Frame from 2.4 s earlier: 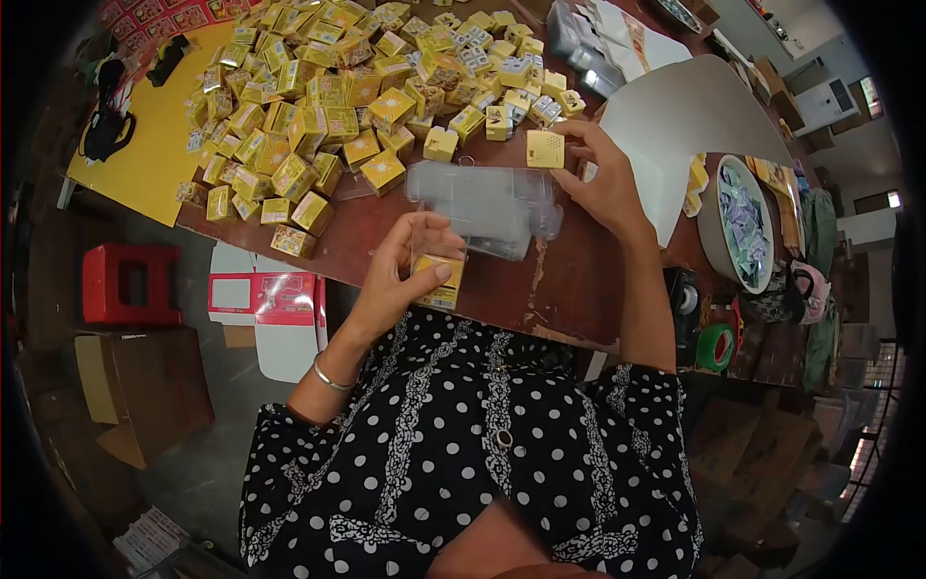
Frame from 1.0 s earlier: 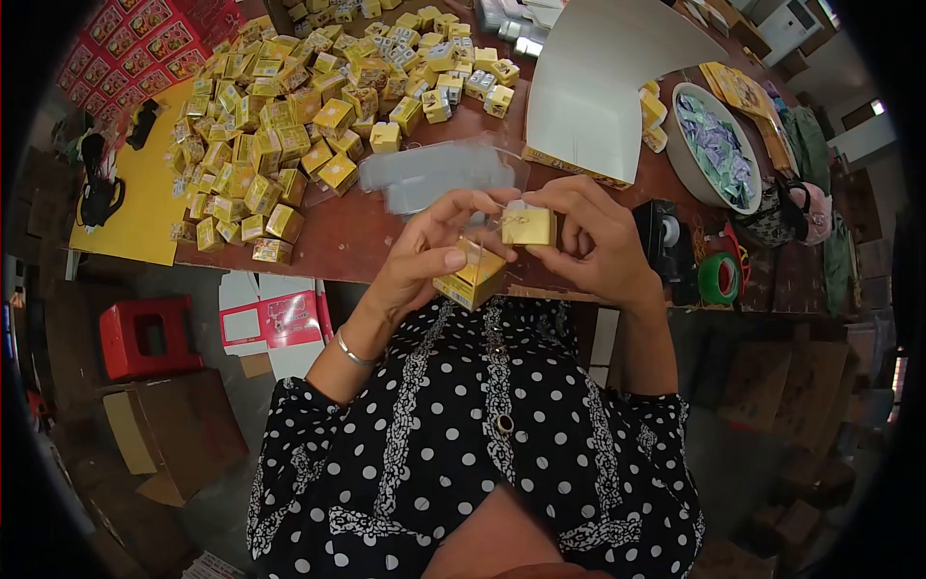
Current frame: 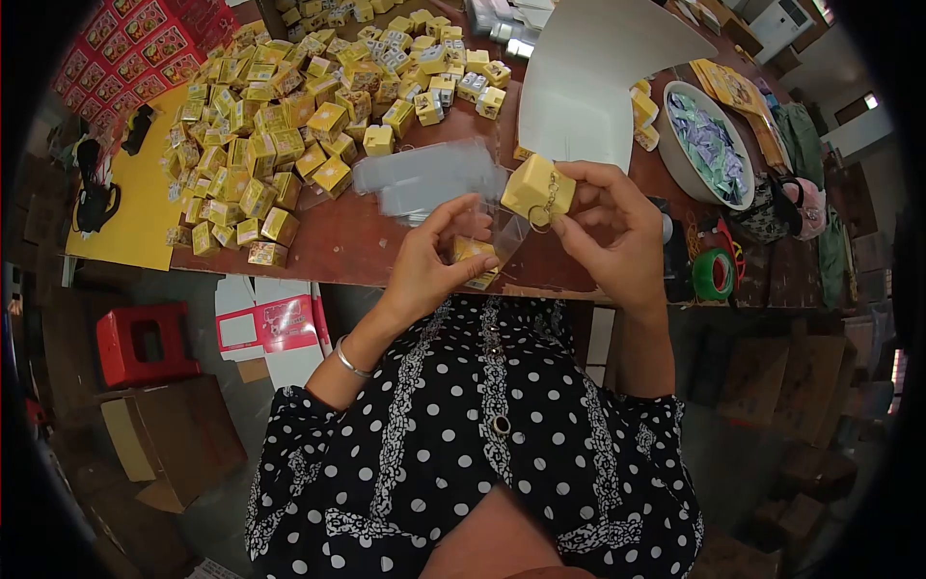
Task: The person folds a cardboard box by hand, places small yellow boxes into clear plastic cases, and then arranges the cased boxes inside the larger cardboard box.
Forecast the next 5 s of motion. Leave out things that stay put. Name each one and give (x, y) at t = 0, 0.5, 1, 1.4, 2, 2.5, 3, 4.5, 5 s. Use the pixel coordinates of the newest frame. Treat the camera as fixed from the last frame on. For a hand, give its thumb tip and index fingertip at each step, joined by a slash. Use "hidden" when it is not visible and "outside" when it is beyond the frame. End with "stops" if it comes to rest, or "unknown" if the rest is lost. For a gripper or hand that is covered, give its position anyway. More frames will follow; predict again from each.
clear plastic case: (488, 246) (489, 246) (488, 244) (490, 248) (487, 239) (500, 256) (495, 262) (482, 316) (486, 291)
small yellow printed box: (476, 262) (485, 268) (487, 265) (484, 266) (484, 267) (499, 279) (491, 283) (480, 331) (485, 305)
pale yellow keychain toy: (537, 190) (491, 219) (490, 230) (497, 235) (487, 224) (500, 242) (499, 249) (484, 312) (487, 285)
left hand: (490, 260)/(473, 199) (497, 259)/(470, 180) (505, 261)/(485, 189) (508, 268)/(494, 194) (496, 254)/(468, 181) (490, 251)/(490, 218) (487, 244)/(483, 210) (478, 298)/(482, 283) (479, 265)/(478, 262)
right hand: (557, 219)/(559, 170) (524, 231)/(519, 177) (516, 236)/(518, 216) (524, 215)/(523, 208) (521, 234)/(520, 182) (514, 236)/(513, 212) (519, 240)/(520, 231) (496, 303)/(497, 288) (497, 266)/(494, 265)

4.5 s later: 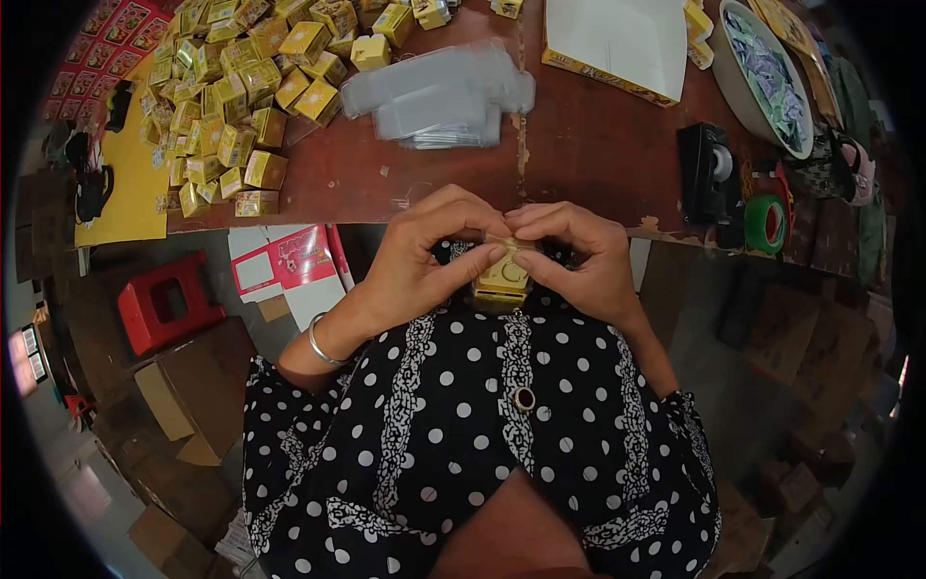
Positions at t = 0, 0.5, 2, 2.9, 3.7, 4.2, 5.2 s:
clear plastic case: (503, 272) (509, 238) (544, 261) (551, 263) (600, 181) (599, 181) (589, 213)
small yellow printed box: (501, 291) (507, 257) (537, 284) (543, 289) (587, 217) (590, 213) (599, 210)
pale yellow keychain toy: (505, 266) (510, 229) (547, 245) (554, 249) (605, 170) (607, 170) (562, 222)
left hand: (498, 250)/(502, 230) (499, 203)/(498, 199) (530, 257)/(542, 226) (538, 251)/(547, 224) (584, 208)/(604, 189) (586, 208)/(597, 184) (579, 253)/(588, 182)
right hand: (521, 253)/(523, 234) (523, 204)/(519, 202) (727, 204)/(721, 206) (722, 229)/(716, 232) (631, 210)/(623, 191) (623, 192)/(640, 181) (603, 244)/(640, 175)

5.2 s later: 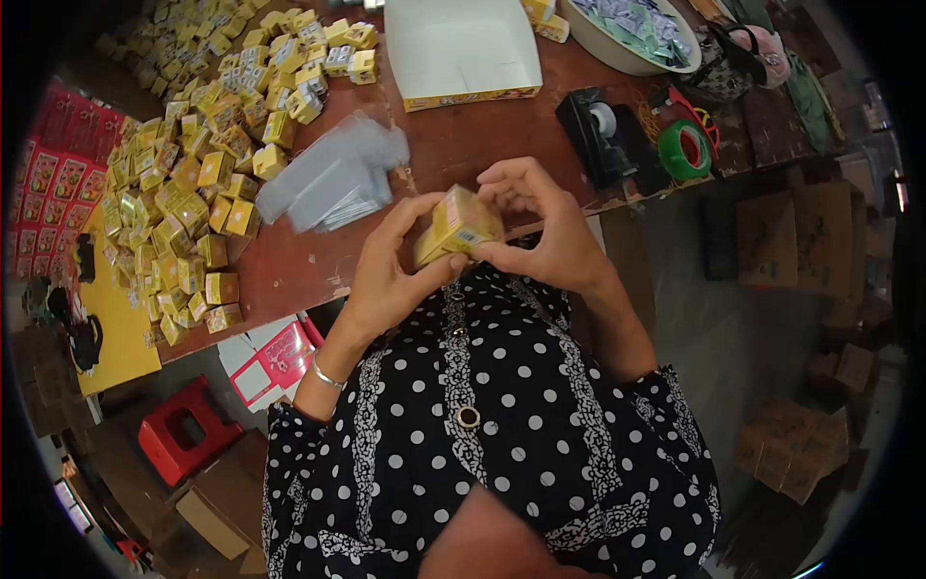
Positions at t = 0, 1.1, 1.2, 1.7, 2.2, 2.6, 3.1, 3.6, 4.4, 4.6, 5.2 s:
clear plastic case: (457, 229) (487, 260) (486, 258) (485, 222) (463, 206) (474, 218) (458, 206) (450, 47) (401, 18) stops
small yellow printed box: (466, 221) (487, 252) (486, 248) (486, 213) (464, 199) (474, 211) (473, 219) (442, 64) (402, 29) stops
pale yellow keychain toy: (437, 246) (488, 284) (488, 284) (487, 250) (484, 251) (481, 252) (444, 188) (460, 33) (401, 8) stops
left hand: (464, 265)/(450, 202) (483, 288)/(476, 233) (484, 285)/(477, 230) (478, 258)/(454, 184) (456, 238)/(461, 204) (470, 252)/(457, 204) (452, 249)/(455, 237) (427, 166)/(434, 149) (409, 139)/(399, 85) (319, 172)/(293, 131) (300, 159)/(288, 149)
right hand: (479, 249)/(489, 174) (642, 168)/(634, 172) (634, 174)/(628, 178) (637, 180)/(634, 176) (492, 219)/(484, 207) (485, 216)/(493, 193) (521, 163)/(479, 145) (462, 52)/(456, 19) (404, 23)/outside (417, 23)/outside (376, 150)/(364, 139)

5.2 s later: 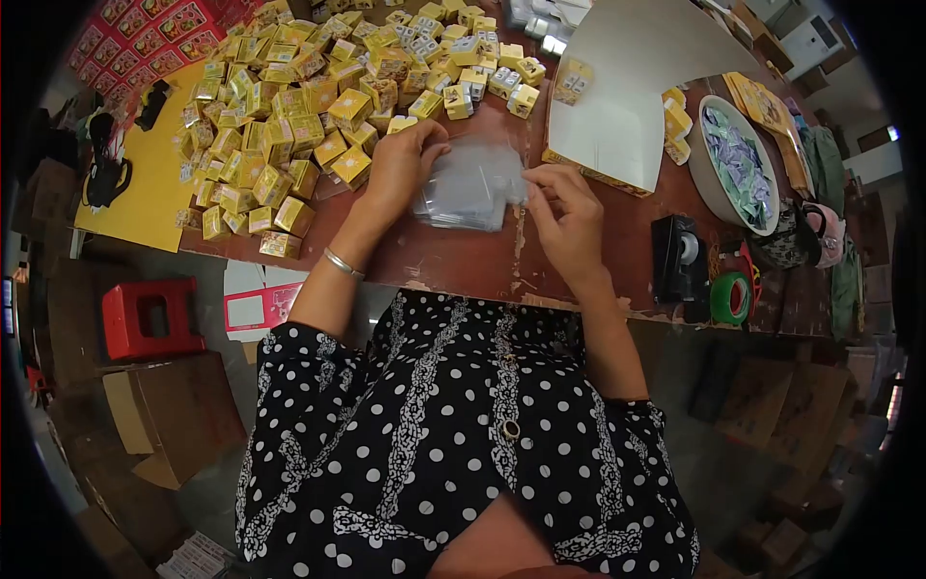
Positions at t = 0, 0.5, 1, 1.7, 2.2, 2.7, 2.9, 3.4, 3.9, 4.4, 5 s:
clear plastic case: (475, 171) (482, 171) (486, 243) (441, 249) (437, 265) (437, 276) (443, 280) (452, 266) (465, 265) (480, 262) (495, 268)
small yellow printed box: (352, 165) (352, 165) (352, 165) (352, 165) (352, 165) (344, 177) (345, 181) (507, 141) (505, 193) (490, 225) (500, 254)
left hand: (447, 150)/(440, 135) (459, 180)/(464, 157) (476, 267)/(479, 206) (425, 241)/(429, 214) (431, 292)/(432, 238) (430, 303)/(433, 246) (435, 310)/(439, 250) (445, 279)/(439, 234) (474, 266)/(457, 217) (476, 268)/(454, 202) (485, 279)/(481, 237)
right hand: (534, 188)/(530, 174) (529, 189)/(521, 162) (520, 251)/(492, 227) (526, 97)/(529, 82) (384, 152)/(373, 137) (356, 173)/(331, 161) (351, 182)/(329, 171) (512, 154)/(507, 111) (522, 222)/(520, 191) (506, 235)/(504, 213) (508, 265)/(505, 226)

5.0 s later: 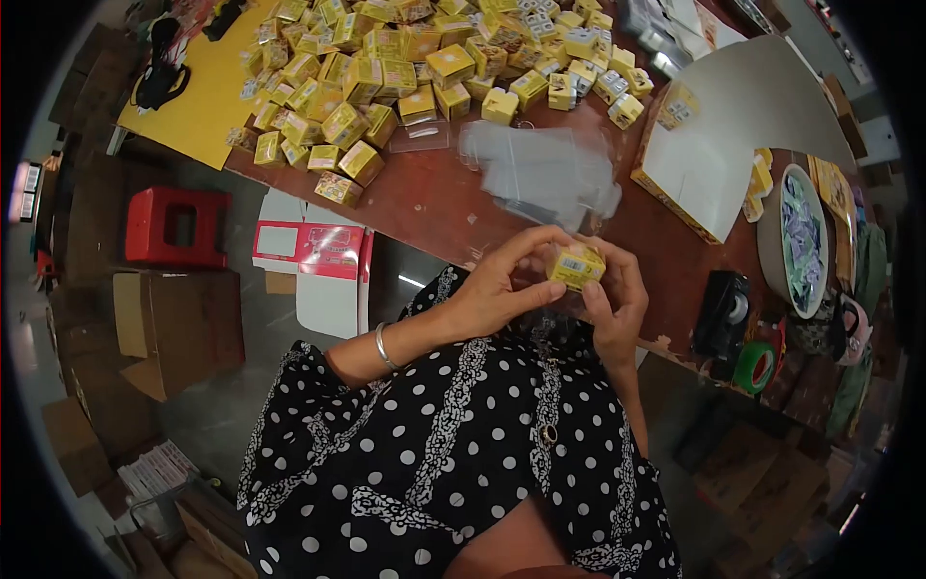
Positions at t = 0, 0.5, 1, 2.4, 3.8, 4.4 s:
clear plastic case: (567, 279) (542, 293) (543, 301) (528, 252) (554, 257) (587, 306)
small yellow printed box: (577, 268) (547, 281) (548, 291) (526, 259) (546, 272) (578, 316)
pale yellow keychain toy: (563, 91) (563, 91) (563, 91) (563, 91) (648, 214) (615, 262)
left hand: (560, 291)/(566, 246) (535, 288)/(540, 262) (541, 299)/(550, 260) (520, 263)/(517, 199) (531, 271)/(559, 210) (571, 324)/(607, 266)
right hand: (584, 282)/(592, 242) (566, 282)/(576, 268) (557, 287)/(560, 274) (557, 274)/(558, 231) (652, 246)/(670, 185) (622, 285)/(637, 236)

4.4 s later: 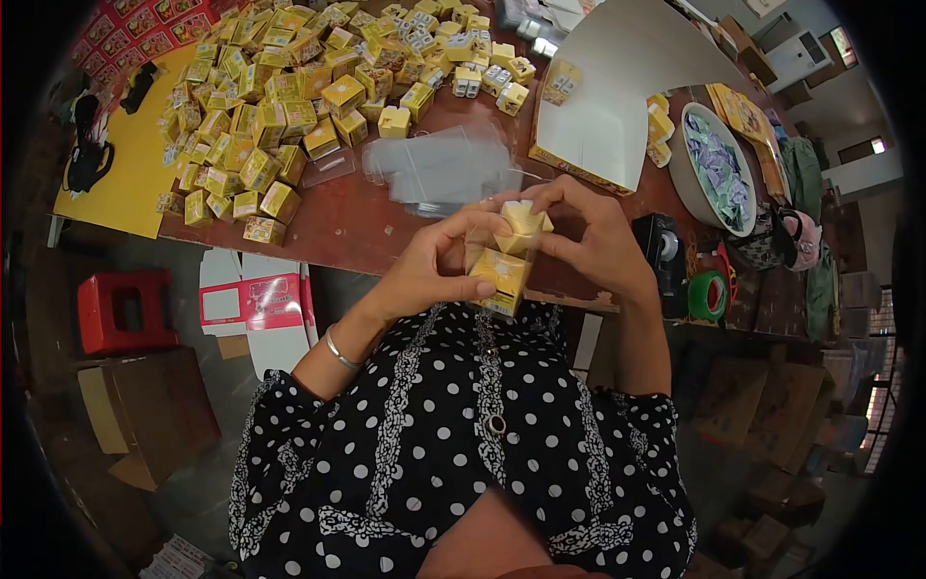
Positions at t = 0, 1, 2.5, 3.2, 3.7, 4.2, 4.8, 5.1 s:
clear plastic case: (502, 268) (519, 253) (523, 273) (519, 253) (508, 281) (492, 313) stops
small yellow printed box: (498, 281) (515, 268) (517, 288) (514, 261) (504, 305) (490, 329) (491, 336) (491, 336)
pale yellow keychain toy: (522, 227) (578, 174) (563, 198) (547, 209) (510, 268) (492, 305) (495, 313) (498, 314)
left hand: (492, 288)/(510, 228) (503, 292)/(505, 233) (523, 294)/(529, 230) (519, 275)/(511, 204) (506, 294)/(503, 234) (481, 291)/(484, 277) (494, 296)/(500, 285) (488, 321)/(502, 297)
right hand: (533, 244)/(534, 196) (573, 204)/(597, 162) (558, 216)/(591, 190) (559, 227)/(590, 194) (522, 278)/(526, 242) (506, 298)/(520, 283) (511, 294)/(518, 290) (523, 308)/(523, 304)

